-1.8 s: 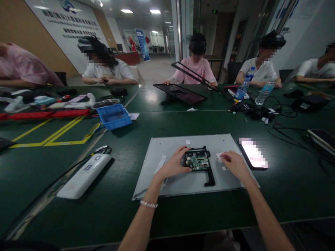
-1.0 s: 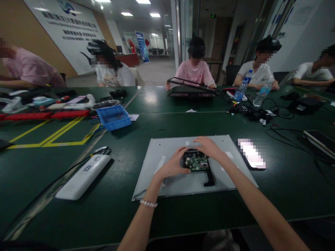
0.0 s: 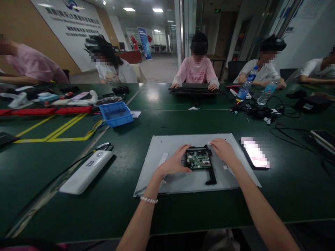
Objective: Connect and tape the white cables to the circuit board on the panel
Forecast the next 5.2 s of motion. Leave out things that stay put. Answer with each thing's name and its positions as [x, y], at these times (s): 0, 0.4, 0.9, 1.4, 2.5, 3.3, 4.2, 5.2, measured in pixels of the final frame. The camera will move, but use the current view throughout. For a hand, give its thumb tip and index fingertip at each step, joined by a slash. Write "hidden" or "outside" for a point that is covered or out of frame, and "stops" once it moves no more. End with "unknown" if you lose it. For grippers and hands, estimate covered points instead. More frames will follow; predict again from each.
small white tape square: [209, 143] [210, 143] [210, 143] [209, 143] [210, 143] [210, 144] [189, 146] [189, 146]
right hand: [214, 145]/[210, 145] [216, 146]/[212, 145] [214, 147]/[212, 146] [213, 145]/[210, 147] [222, 150]/[222, 151] [212, 143]/[210, 143] [194, 148]/[191, 149] [194, 148]/[190, 148]

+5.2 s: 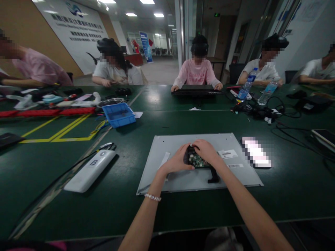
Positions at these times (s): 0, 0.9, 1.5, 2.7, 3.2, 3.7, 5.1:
short white tape piece: [223, 156] [223, 156] [223, 156] [223, 156] [220, 153] [215, 159] [214, 158]
right hand: [196, 147]/[192, 147] [197, 146]/[194, 147] [196, 146]/[193, 146] [223, 152]/[219, 147] [224, 152]/[223, 151] [218, 157]/[217, 156] [217, 157]/[214, 156]

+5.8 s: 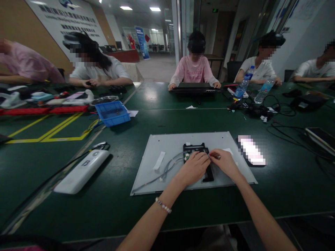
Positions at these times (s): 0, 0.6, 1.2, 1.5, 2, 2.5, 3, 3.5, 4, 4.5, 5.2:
long white tape strip: [160, 161] [160, 161] [160, 161] [160, 162] [157, 162] [170, 167] [171, 169] [171, 168] [171, 169] [170, 168] [170, 166]
left hand: [207, 168]/[211, 163] [207, 168]/[212, 161] [165, 148]/[170, 143] [161, 155]/[166, 150] [161, 153]/[162, 153] [166, 158]/[168, 158] [168, 167]/[171, 162] [168, 175]/[171, 162] [170, 172]/[171, 161] [171, 173]/[171, 163] [174, 175]/[176, 165]
right hand: [212, 157]/[209, 157] [214, 159]/[209, 157] [214, 156]/[211, 156] [215, 156]/[211, 156] [215, 156]/[211, 155] [215, 154]/[210, 152] [183, 176]/[175, 170] [179, 186]/[171, 180] [180, 190]/[170, 180] [186, 188]/[176, 179] [214, 160]/[210, 155]

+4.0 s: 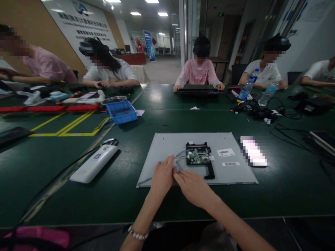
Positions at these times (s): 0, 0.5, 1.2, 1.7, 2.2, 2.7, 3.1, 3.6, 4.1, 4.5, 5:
short white tape piece: [211, 158] [211, 158] [212, 157] [212, 156] [215, 154] [217, 153] stops
long white tape strip: [174, 164] [174, 163] [174, 161] [174, 161] [174, 161] [174, 161] [175, 163] [174, 163] [175, 162] [174, 158] [170, 157]
left hand: [173, 167]/[174, 157] [174, 168]/[175, 159] [177, 170]/[179, 161] [175, 167]/[176, 156] [175, 167]/[177, 155] [175, 166]/[176, 155] [178, 168]/[177, 156] [178, 169]/[175, 154] [178, 168]/[176, 159] [177, 173]/[179, 167] [167, 165]/[172, 162]
right hand: [182, 183]/[173, 174] [187, 182]/[178, 173] [216, 158]/[212, 154] [215, 159]/[210, 155] [219, 154]/[216, 152] stops

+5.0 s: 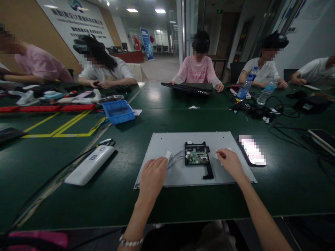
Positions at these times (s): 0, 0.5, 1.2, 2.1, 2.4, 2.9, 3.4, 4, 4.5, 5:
left hand: [165, 166]/[170, 162] [168, 166]/[169, 161] [172, 163]/[174, 161] [189, 145]/[190, 147] [190, 140]/[191, 141] [188, 141]/[189, 140] [191, 164]/[189, 141] stops

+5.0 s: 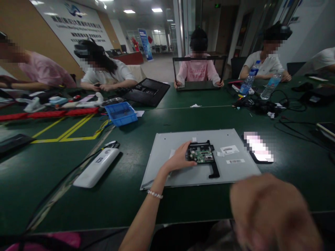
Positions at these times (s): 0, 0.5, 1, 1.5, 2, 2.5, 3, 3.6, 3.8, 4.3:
small white tape square: [194, 139] [193, 139] [202, 140] [212, 142] [211, 141] [212, 142] [211, 141] [195, 142] [191, 142] [192, 142]
right hand: [230, 203]/[225, 202] [196, 141]/[194, 138] [207, 138]/[207, 140] [218, 145]/[215, 143] [220, 152]/[217, 152] [216, 145]/[214, 142] [214, 142]/[212, 143] [199, 140]/[197, 141] [195, 143]/[193, 143] [195, 143]/[193, 143]

